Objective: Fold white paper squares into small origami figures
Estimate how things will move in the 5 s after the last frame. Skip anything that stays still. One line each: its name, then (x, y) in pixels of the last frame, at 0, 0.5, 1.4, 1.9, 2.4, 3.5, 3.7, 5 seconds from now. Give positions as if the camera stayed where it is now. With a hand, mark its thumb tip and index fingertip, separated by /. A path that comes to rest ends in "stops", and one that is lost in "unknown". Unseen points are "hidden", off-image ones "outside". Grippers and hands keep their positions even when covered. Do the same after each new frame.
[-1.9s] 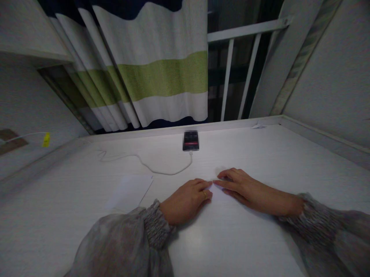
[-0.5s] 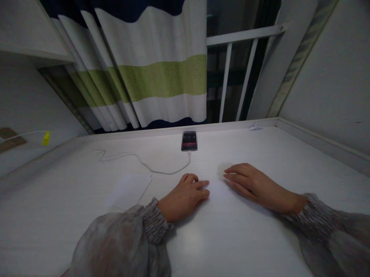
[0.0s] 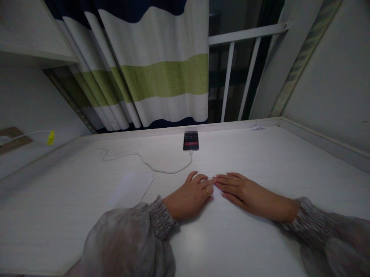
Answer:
folded white paper: (216, 191) (215, 190) (214, 190) (214, 192) (215, 191) (213, 186) (213, 179) (211, 180)
left hand: (212, 198)/(212, 196) (207, 197)/(209, 184) (203, 194)/(207, 185) (205, 186)/(207, 187) (205, 184)/(204, 185) (206, 194)/(207, 181) (210, 184)/(208, 182) (206, 172)/(203, 170)
right hand: (223, 194)/(211, 187) (224, 194)/(213, 188) (224, 194)/(213, 188) (218, 202)/(207, 186) (232, 197)/(218, 183) (221, 188)/(218, 174) (215, 169)/(218, 157) (216, 175)/(208, 170)

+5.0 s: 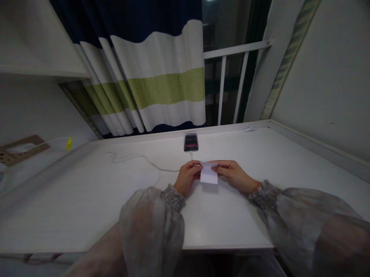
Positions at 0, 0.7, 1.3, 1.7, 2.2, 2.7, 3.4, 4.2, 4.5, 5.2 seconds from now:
left hand: (204, 167)/(202, 166) (206, 164)/(209, 169) (212, 174)/(212, 173) (212, 173)/(207, 171) (212, 172)/(208, 172) (212, 172)/(209, 172) (209, 169)/(209, 172) (206, 166)/(205, 169) (208, 169)/(207, 172) (209, 169)/(207, 172)
right hand: (212, 169)/(206, 165) (218, 165)/(209, 163) (212, 169)/(209, 169) (213, 167)/(213, 168) (213, 167)/(214, 168) (214, 167)/(215, 169) (217, 163)/(214, 166) (214, 163)/(211, 165) (214, 165)/(213, 167) (207, 173)/(211, 180)

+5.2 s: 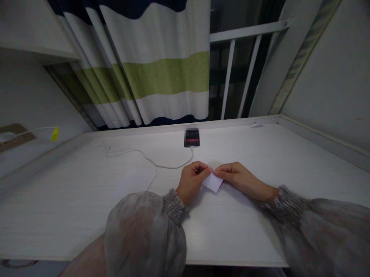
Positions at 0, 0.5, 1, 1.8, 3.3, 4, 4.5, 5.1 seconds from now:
left hand: (213, 169)/(210, 172) (210, 170)/(206, 175) (215, 189)/(214, 180) (215, 188)/(211, 181) (216, 196)/(209, 179) (214, 193)/(210, 174) (214, 195)/(212, 175) (208, 173)/(211, 170)
right hand: (211, 174)/(214, 182) (213, 173)/(216, 177) (219, 175)/(217, 177) (224, 179)/(215, 178) (225, 181)/(217, 179) (218, 189)/(213, 184) (218, 172)/(217, 177) (214, 166)/(210, 169)

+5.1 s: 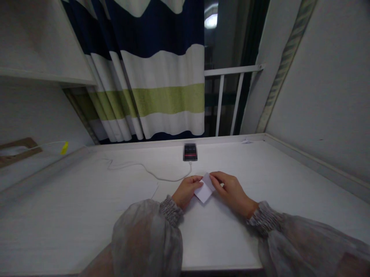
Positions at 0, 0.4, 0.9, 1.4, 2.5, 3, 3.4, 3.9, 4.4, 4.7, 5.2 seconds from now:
left hand: (206, 184)/(208, 181) (207, 181)/(207, 178) (209, 183)/(209, 187) (209, 184)/(209, 189) (210, 183)/(209, 188) (209, 181)/(206, 184) (211, 181)/(208, 185) (214, 183)/(210, 184) stops
right hand: (211, 177)/(207, 180) (209, 180)/(211, 181) (214, 180)/(213, 182) (219, 186)/(211, 186) (221, 186)/(211, 190) (217, 179)/(210, 182) (213, 183)/(214, 188) (213, 183)/(215, 188) (213, 184)/(213, 189) stops

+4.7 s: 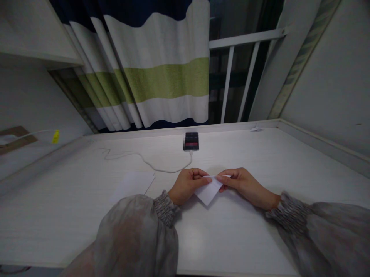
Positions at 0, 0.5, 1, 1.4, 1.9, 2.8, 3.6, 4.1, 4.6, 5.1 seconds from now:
folded white paper: (209, 189) (209, 190) (208, 189) (207, 189) (208, 190) (211, 195) (199, 183) (208, 192) (215, 184) (212, 191)
left hand: (214, 180)/(211, 180) (214, 181)/(210, 181) (213, 181)/(209, 181) (211, 180)/(208, 179) (213, 182)/(208, 180) (216, 184)/(212, 185) (202, 174)/(200, 176) (214, 181)/(213, 183) (207, 176)/(205, 179) (211, 187)/(214, 185)
right hand: (215, 178)/(212, 183) (215, 178)/(213, 186) (218, 177)/(219, 188) (219, 183)/(213, 180) (219, 177)/(221, 190) (215, 182)/(214, 186) (234, 167)/(237, 172) (216, 181)/(218, 185) (224, 174)/(227, 178) (217, 182)/(216, 183)

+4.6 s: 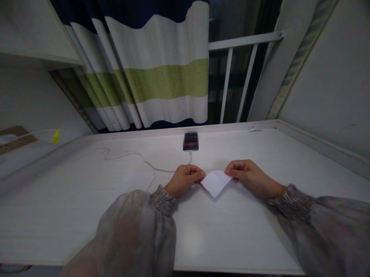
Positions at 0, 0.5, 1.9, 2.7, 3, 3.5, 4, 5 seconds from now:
folded white paper: (216, 182) (213, 190) (214, 188) (213, 190) (214, 190) (214, 191) (212, 179) (213, 190)
left hand: (208, 174)/(205, 177) (212, 185)/(215, 183) (212, 188)/(213, 184) (213, 188)/(213, 185) (213, 188)/(209, 186) (212, 188)/(209, 187) (203, 169)/(203, 172) (213, 181)/(210, 175)
right hand: (224, 172)/(228, 176) (218, 180)/(216, 182) (238, 180)/(230, 182) (227, 186)/(217, 185) (227, 185)/(217, 185) (220, 186)/(223, 182) (221, 176)/(221, 177) (217, 178)/(217, 173)

